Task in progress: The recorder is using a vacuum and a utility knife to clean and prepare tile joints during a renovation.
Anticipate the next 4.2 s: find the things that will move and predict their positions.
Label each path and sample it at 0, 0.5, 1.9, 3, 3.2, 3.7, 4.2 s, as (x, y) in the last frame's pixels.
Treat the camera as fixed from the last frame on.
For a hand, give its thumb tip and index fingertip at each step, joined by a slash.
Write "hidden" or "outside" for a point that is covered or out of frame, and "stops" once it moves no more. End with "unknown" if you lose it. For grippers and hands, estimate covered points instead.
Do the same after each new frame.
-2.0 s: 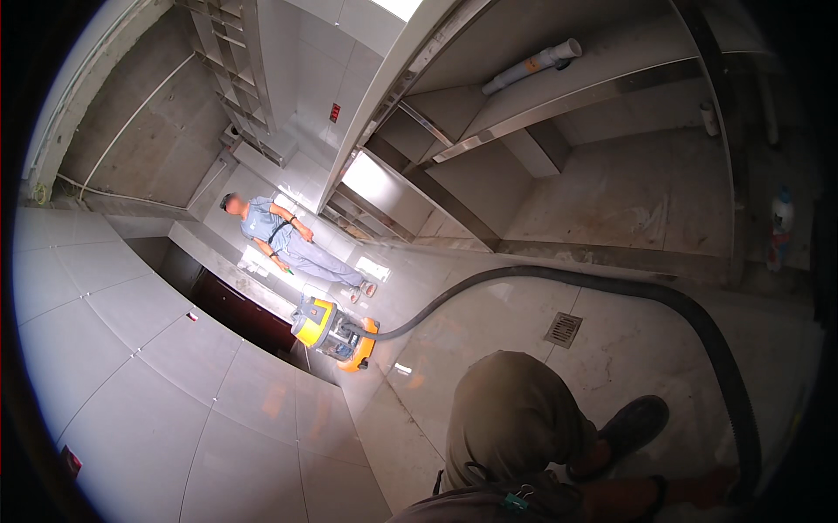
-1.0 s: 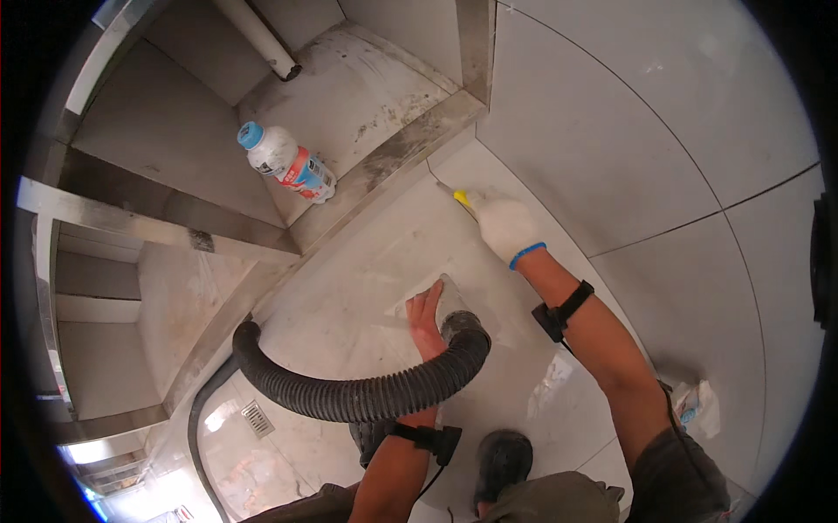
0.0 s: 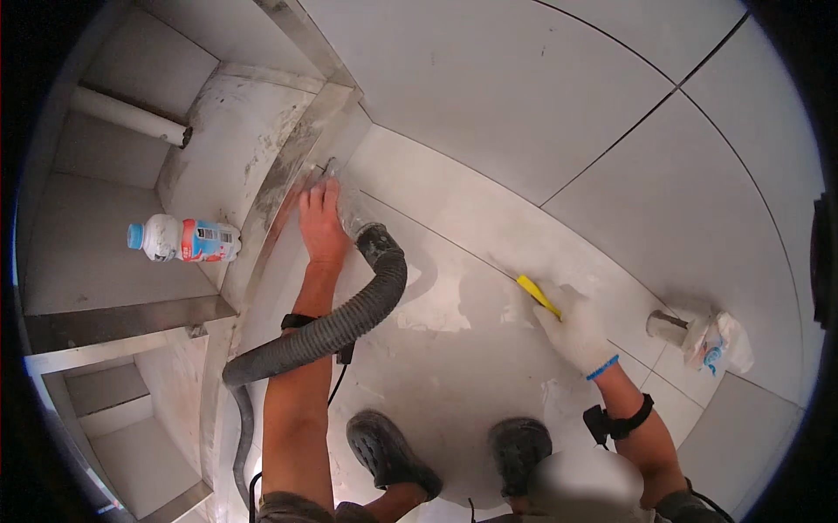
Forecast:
black ribbed vacuum hose with taped nozzle: (334, 329) (299, 205) (579, 315) (576, 408) (633, 359) (615, 309) (633, 355)
yellow utility knife: (532, 290) (562, 358) (641, 427) (613, 459) (613, 460) (621, 453) (624, 450)
left hand: (341, 211)/(332, 179) (405, 156)/(376, 153) (649, 310)/(638, 302) (639, 415)/(648, 397) (673, 391)/(674, 365) (660, 333)/(653, 318) (683, 377)/(683, 357)
right hand: (538, 307)/(537, 279) (565, 378)/(572, 349) (633, 437)/(643, 425) (606, 461)/(612, 457) (605, 464)/(612, 459) (612, 458)/(620, 451) (616, 455)/(623, 447)

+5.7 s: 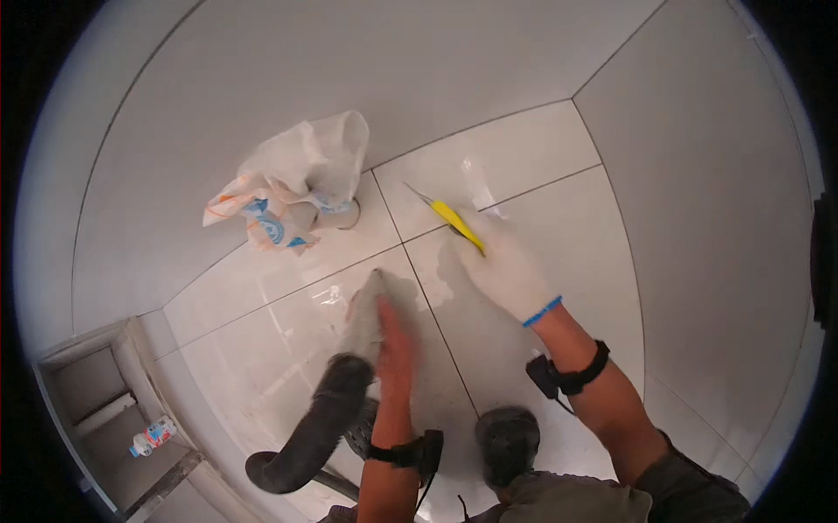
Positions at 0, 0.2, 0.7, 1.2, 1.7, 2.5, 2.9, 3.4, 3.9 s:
black ribbed vacuum hose with taped nozzle: (325, 418) (272, 421) (266, 412) (274, 377) (307, 304) (420, 289) (291, 383) (238, 362) (240, 380)
yellow utility knife: (448, 216) (363, 202) (369, 184) (446, 181) (571, 250) (582, 248) (560, 246) (389, 217) (371, 239)
left hand: (379, 295)/(370, 288) (341, 313)/(326, 309) (343, 303)/(327, 301) (367, 258)/(349, 258) (378, 179)/(365, 188) (469, 174)/(463, 138) (332, 269)/(313, 261) (342, 263)/(330, 257) (332, 276)/(316, 274)
right hand: (461, 239)/(457, 213) (392, 221)/(378, 196) (405, 186)/(392, 175) (483, 198)/(464, 180) (571, 268)/(583, 244) (578, 267)/(592, 242) (560, 265)/(572, 236) (409, 244)/(405, 213) (400, 273)/(391, 241)

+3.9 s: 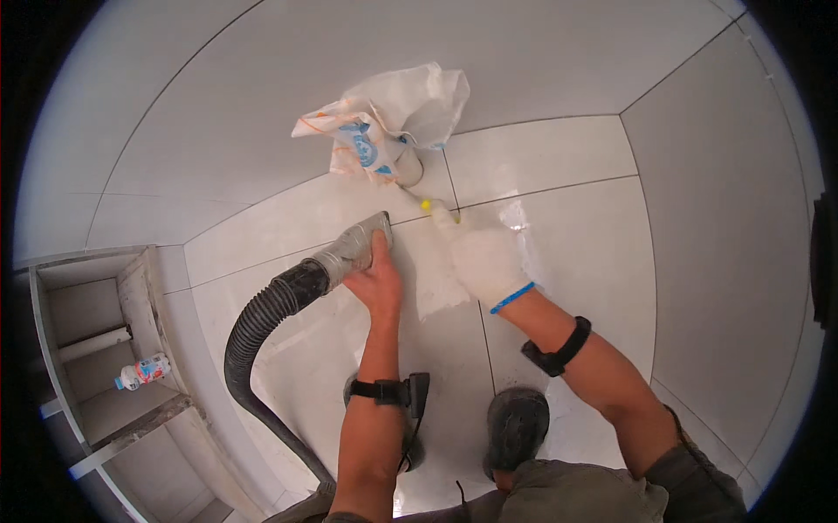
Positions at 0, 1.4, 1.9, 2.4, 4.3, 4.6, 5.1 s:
black ribbed vacuum hose with taped nozzle: (258, 318) (312, 173) (194, 230) (202, 224) (240, 307) stops
yellow utility knife: (427, 204) (493, 246) (425, 192) (379, 184) (478, 246) (470, 244) (501, 247)
left hand: (380, 233)/(363, 229) (420, 177)/(407, 153) (302, 204)/(298, 200) (312, 201)/(304, 192) (377, 257)/(370, 256) stops
right hand: (448, 241)/(445, 210) (505, 266)/(500, 232) (398, 222)/(402, 217) (365, 224)/(370, 225) (497, 264)/(486, 234) (485, 264)/(482, 236) (510, 277)/(511, 248)

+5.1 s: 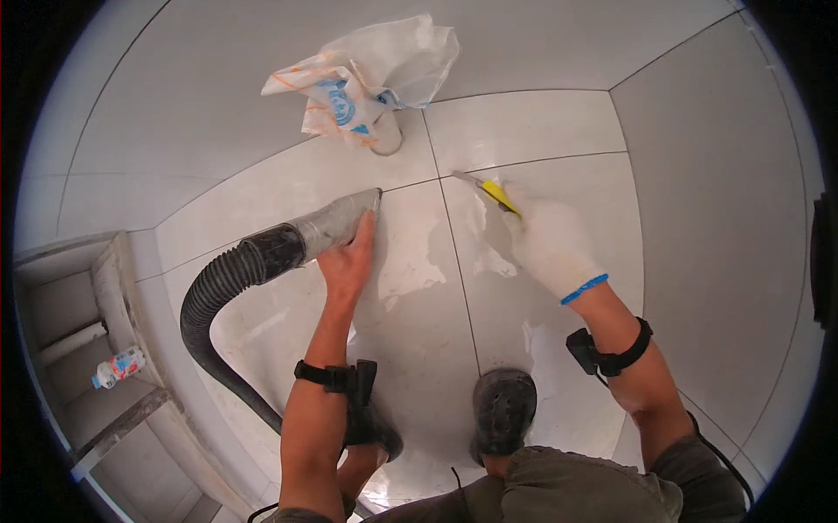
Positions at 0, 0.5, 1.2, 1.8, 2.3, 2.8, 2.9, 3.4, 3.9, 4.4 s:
black ribbed vacuum hose with taped nozzle: (223, 277) (327, 208) (339, 343) (266, 280) (248, 222) (334, 333) (343, 393) (384, 179) (459, 121) (383, 133)
yellow utility knife: (494, 192) (585, 205) (569, 269) (519, 274) (479, 249) (526, 350) (558, 332) (598, 316) (630, 252) (584, 157)
left hand: (369, 213)/(360, 216) (469, 208)/(451, 190) (450, 335)/(464, 335) (413, 258)/(409, 255) (395, 219)/(387, 225) (461, 295)/(451, 294) (459, 340)/(459, 332) (514, 203)/(504, 187) (576, 130)/(559, 112) (524, 133)/(511, 128)
right hand: (505, 219)/(503, 195) (594, 228)/(595, 204) (575, 291)/(579, 263) (535, 295)/(533, 262) (507, 273)/(497, 255) (548, 371)/(535, 344) (575, 358)/(566, 331) (602, 337)/(606, 313) (625, 276)/(634, 255) (569, 192)/(581, 168)

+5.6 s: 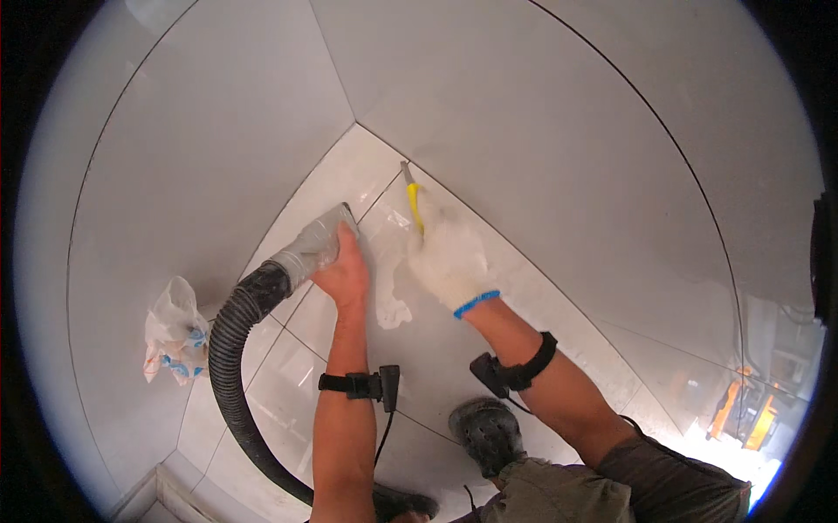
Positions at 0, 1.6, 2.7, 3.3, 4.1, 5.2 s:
black ribbed vacuum hose with taped nozzle: (232, 326) (293, 351) (209, 308) (244, 228) (422, 335) (462, 417)
yellow utility knife: (414, 199) hidden (430, 207) (577, 386) (627, 434) (623, 420)
left hand: (340, 223)/(328, 225) (365, 140)/(345, 146) (332, 215)/(303, 216) (367, 192)/(344, 166) (512, 300)/(501, 282) (578, 376)/(569, 367)
right hand: (417, 227)/(426, 191) (485, 295)/(488, 260) (450, 237)/(444, 205) (579, 414)/(582, 389) (619, 446)/(629, 430) (620, 432)/(627, 417)

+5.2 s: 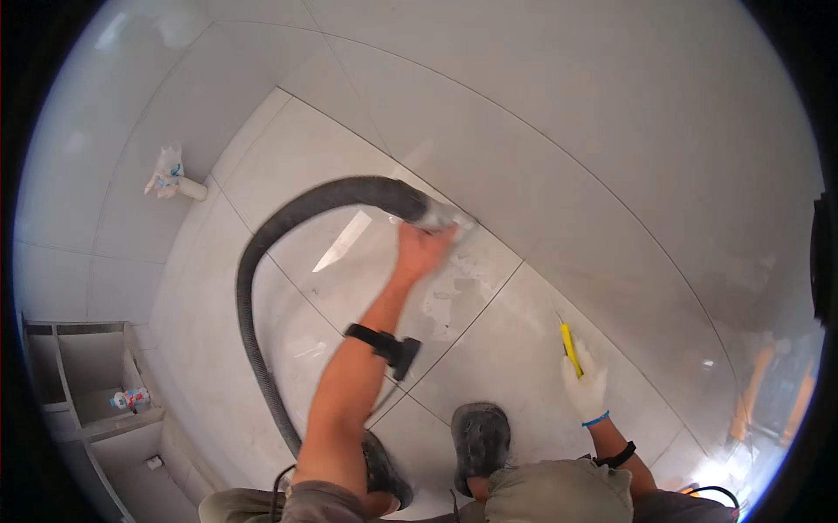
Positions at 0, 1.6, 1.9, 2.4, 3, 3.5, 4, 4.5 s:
black ribbed vacuum hose with taped nozzle: (301, 209) (367, 173) (318, 168) (364, 442) (386, 470) (430, 419) (448, 454) (229, 365)
yellow utility knife: (568, 340) (572, 354) (574, 358) (575, 352) (561, 356) (602, 301) (597, 315) (495, 357)
left hand: (454, 225)/(441, 214) (479, 258)/(491, 239) (439, 218)/(436, 203) (484, 371)/(465, 359) (469, 381)/(448, 380) (532, 335)/(518, 320) (527, 349)/(516, 332) (321, 307)/(309, 307)
right hand: (567, 360)/(573, 335) (575, 385)/(581, 360) (577, 386)/(582, 361) (580, 381)/(584, 354) (563, 382)/(559, 363) (613, 317)/(609, 302) (607, 341)/(605, 314) (519, 375)/(502, 346)

